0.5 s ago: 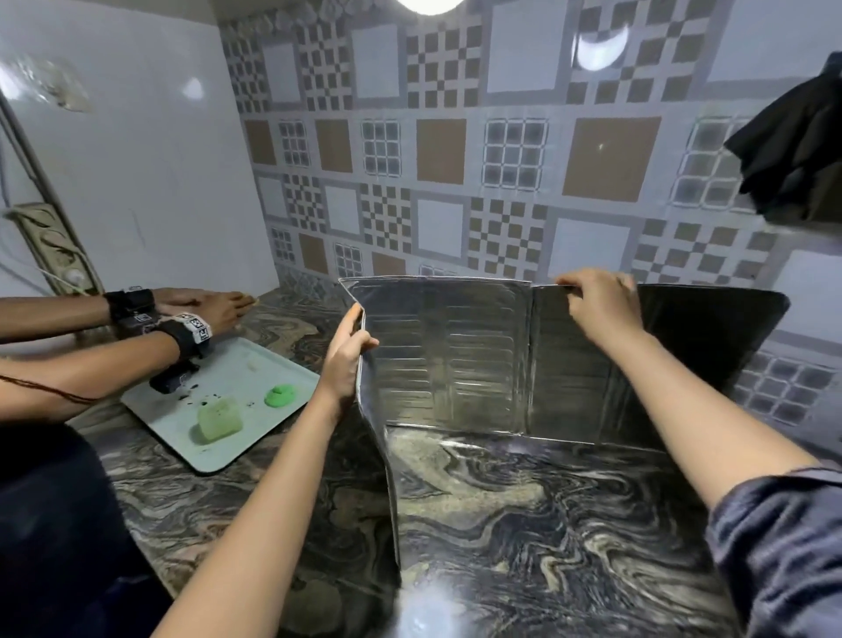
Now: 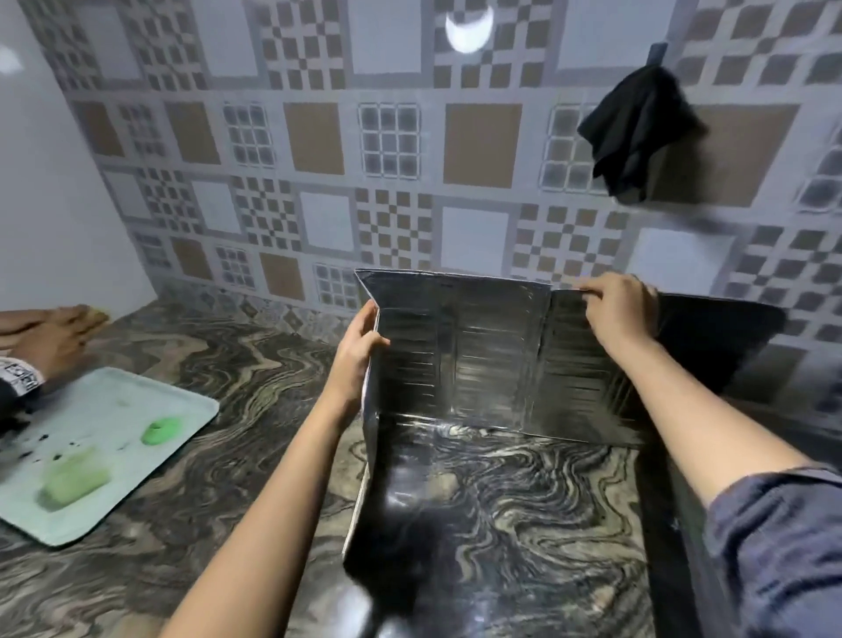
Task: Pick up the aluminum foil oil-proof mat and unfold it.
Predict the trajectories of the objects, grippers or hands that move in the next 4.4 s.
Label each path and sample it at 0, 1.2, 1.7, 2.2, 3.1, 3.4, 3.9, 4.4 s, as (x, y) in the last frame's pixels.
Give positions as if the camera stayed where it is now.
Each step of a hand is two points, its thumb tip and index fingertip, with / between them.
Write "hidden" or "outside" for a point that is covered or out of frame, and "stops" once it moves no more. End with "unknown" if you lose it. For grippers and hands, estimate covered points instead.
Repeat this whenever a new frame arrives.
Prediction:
folding aluminum foil splatter guard: (537, 362) (584, 312) (652, 350) (744, 356) (769, 356) (802, 363) (813, 365) (820, 367)
left hand: (380, 342)/(375, 303) (424, 306)/(417, 259) (494, 328)/(503, 287) (585, 340)/(604, 306) (658, 292)/(625, 267) (668, 299)/(684, 282) (697, 309)/(730, 283) (698, 307)/(703, 287)
right hand: (590, 289)/(576, 281) (634, 240)/(614, 234) (731, 290)/(703, 280) (742, 302)/(734, 277) (783, 287)/(749, 279) (803, 290)/(781, 280) (819, 289)/(797, 284) (829, 293)/(814, 287)

